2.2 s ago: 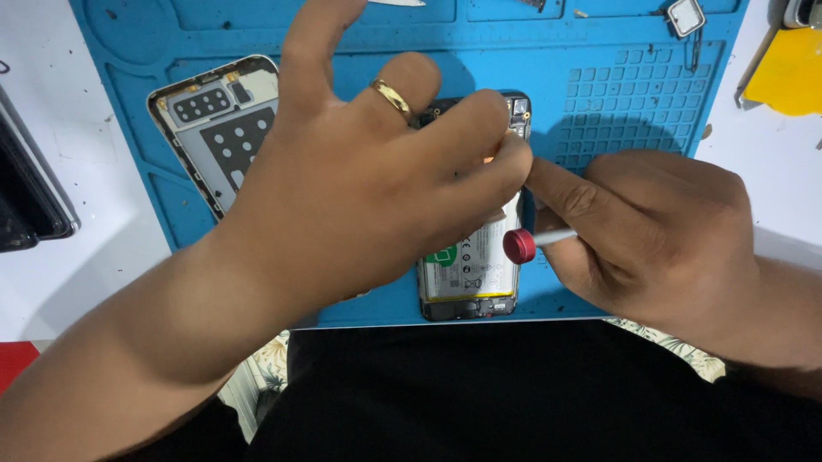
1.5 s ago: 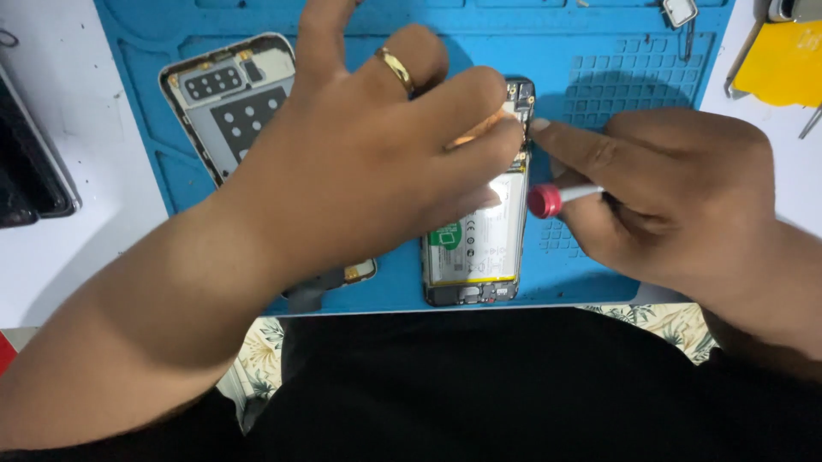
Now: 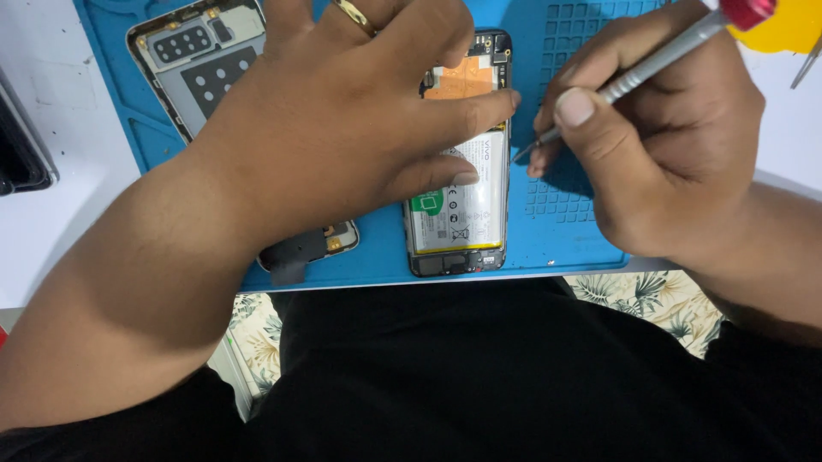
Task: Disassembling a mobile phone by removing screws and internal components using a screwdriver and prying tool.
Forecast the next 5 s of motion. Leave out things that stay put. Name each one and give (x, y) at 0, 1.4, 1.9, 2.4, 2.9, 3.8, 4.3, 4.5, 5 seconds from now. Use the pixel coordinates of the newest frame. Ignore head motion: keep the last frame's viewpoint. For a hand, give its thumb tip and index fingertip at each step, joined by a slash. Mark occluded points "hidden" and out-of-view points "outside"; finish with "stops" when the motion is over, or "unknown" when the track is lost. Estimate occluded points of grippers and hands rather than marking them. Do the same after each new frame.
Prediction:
silver screwdriver with red cap: (636, 77) (632, 75) (637, 135) (646, 93) (628, 107) (606, 138) (603, 142) (591, 154) (573, 186)
left hand: (454, 164)/(490, 100) (458, 166)/(492, 99) (457, 161)/(490, 101) (473, 132)/(493, 141) (487, 138)/(488, 142) (480, 148)/(476, 147) (477, 143)/(463, 150) (475, 145)/(467, 149) (472, 152)/(472, 147)
right hand: (573, 90)/(578, 81) (563, 102)/(569, 85) (561, 136)/(558, 128) (566, 104)/(560, 103) (553, 123)/(552, 117) (528, 161)/(529, 158) (527, 166)/(526, 163) (521, 181)/(521, 176) (519, 211)/(513, 203)

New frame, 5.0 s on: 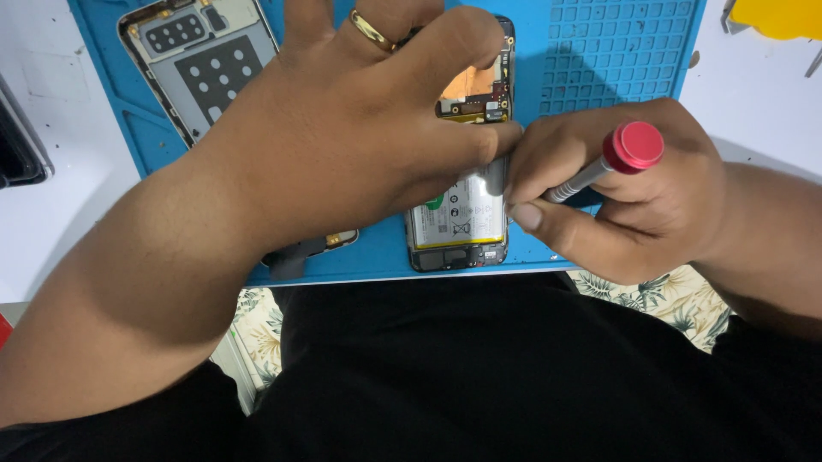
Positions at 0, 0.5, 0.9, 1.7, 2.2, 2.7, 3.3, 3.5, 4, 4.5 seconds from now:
silver screwdriver with red cap: (581, 180) (582, 179) (581, 179) (567, 200) (696, 85) (690, 71) (676, 73) (567, 130) (512, 156) (509, 159)
left hand: (476, 144)/(475, 139) (480, 151)/(470, 142) (476, 149)/(472, 139) (474, 150)/(483, 141) (463, 145)/(490, 123) (468, 146)/(499, 122) (450, 115)/(493, 68) (413, 54)/(409, 90) (381, 78)/(357, 105) (364, 56)/(328, 88)
right hand: (524, 205)/(518, 197) (524, 208)/(516, 199) (525, 211)/(516, 200) (526, 228)/(518, 228) (632, 88)/(597, 68) (619, 79)/(595, 57) (612, 71)/(578, 62) (565, 114)/(522, 104) (512, 147)/(485, 106) (508, 155)/(484, 111)

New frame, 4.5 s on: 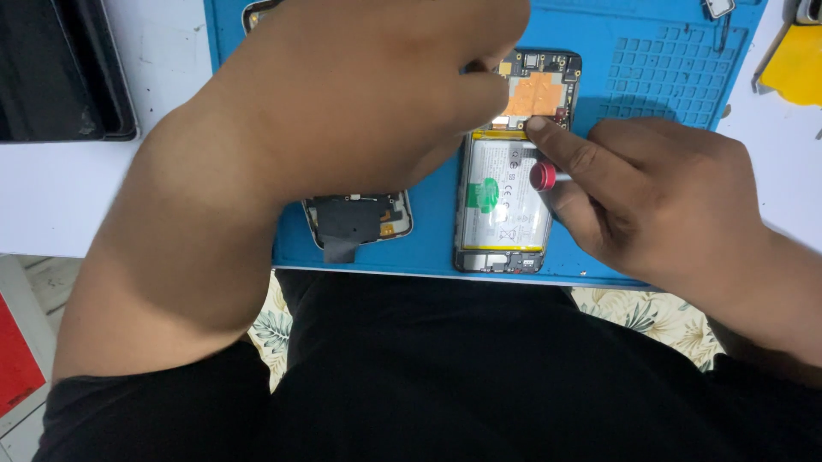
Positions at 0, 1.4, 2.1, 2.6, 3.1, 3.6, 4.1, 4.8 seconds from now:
silver screwdriver with red cap: (560, 176) (541, 175) (549, 174) (607, 172) (579, 179) (584, 185) (593, 183) (601, 175)
left hand: (459, 68)/(424, 91) (447, 121)/(418, 146) (460, 123)/(450, 119) (473, 156)/(484, 124) (485, 173)/(491, 139) (481, 175)/(483, 138) (477, 174)/(487, 138) (476, 169)/(482, 136)
right hand: (559, 172)/(543, 131) (536, 162)/(511, 125) (543, 168)/(515, 131) (576, 171)/(559, 133) (580, 161)/(565, 134) (568, 172)/(559, 133) (573, 166)/(559, 137) (577, 162)/(563, 133)

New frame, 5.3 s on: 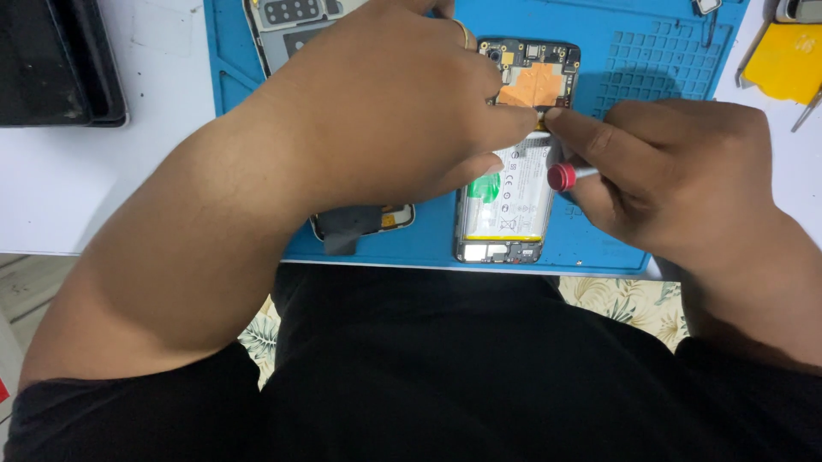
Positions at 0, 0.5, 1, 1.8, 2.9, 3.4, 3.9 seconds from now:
silver screwdriver with red cap: (582, 173) (588, 162) (629, 151) (601, 168) (581, 179) (590, 181) (596, 173)
black motherboard cover with graphite sheet: (348, 221) (348, 221) (348, 221) (348, 221) (348, 221) (348, 221) (361, 189)
left hand: (483, 162)/(486, 126) (491, 146)/(481, 126) (496, 169)/(514, 119) (496, 193)/(535, 115) (497, 175)/(493, 131) (491, 132)/(495, 82) (373, 177)/(329, 122)
right hand: (587, 157)/(562, 122) (569, 164)/(561, 121) (558, 154)/(581, 129) (565, 166)/(566, 124) (564, 178)/(554, 119) (564, 190)/(558, 120) (578, 206)/(573, 118)

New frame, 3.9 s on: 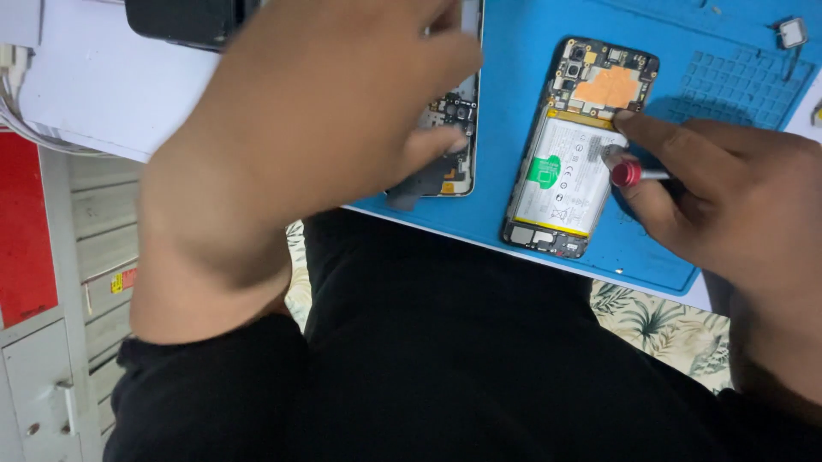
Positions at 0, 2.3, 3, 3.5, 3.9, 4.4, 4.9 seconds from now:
silver screwdriver with red cap: (650, 175) outside (721, 71) (726, 55) (722, 55) (701, 59) (660, 87)
black motherboard cover with graphite sheet: (439, 135) (722, 110) (589, 94) (589, 100) (587, 96) stops
left hand: (448, 131)/(426, 70) (606, 32)/outside (552, 46)/(553, 15) (567, 68)/(563, 34) (564, 58)/(565, 22) (562, 65)/(553, 25) (563, 58)/(528, 40)
right hand: (627, 202)/(635, 123) (783, 78)/(800, 43) (623, 72)/(667, 69) (629, 64)/(663, 62) (628, 61)/(664, 59) (617, 65)/(649, 58) (613, 58)/(627, 44)

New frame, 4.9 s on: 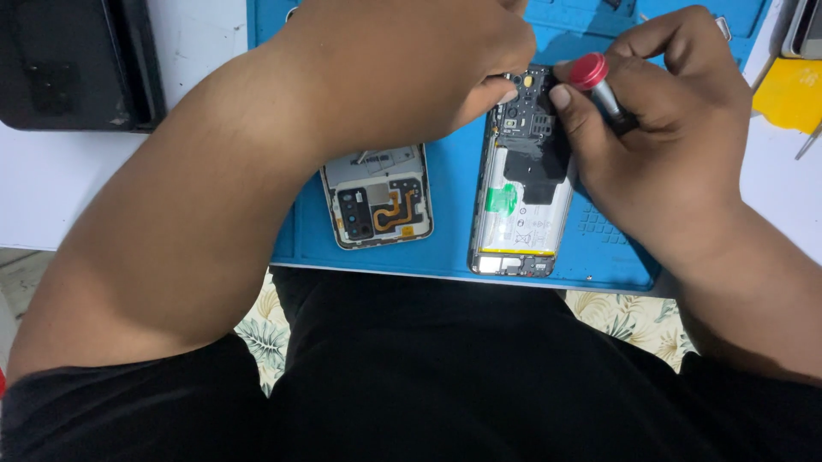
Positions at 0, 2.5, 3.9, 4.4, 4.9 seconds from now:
silver screwdriver with red cap: (609, 105) (732, 57) (720, 65) hidden hidden
left hand: (509, 84)/(470, 68) (432, 44)/(425, 51) (432, 78)/(438, 64) (431, 68)/(408, 86) (542, 13)/(473, 66)
right hand: (559, 79)/(570, 63) (801, 76)/(741, 15) (801, 70)/(735, 19) outside/(807, 55) outside/(815, 63)

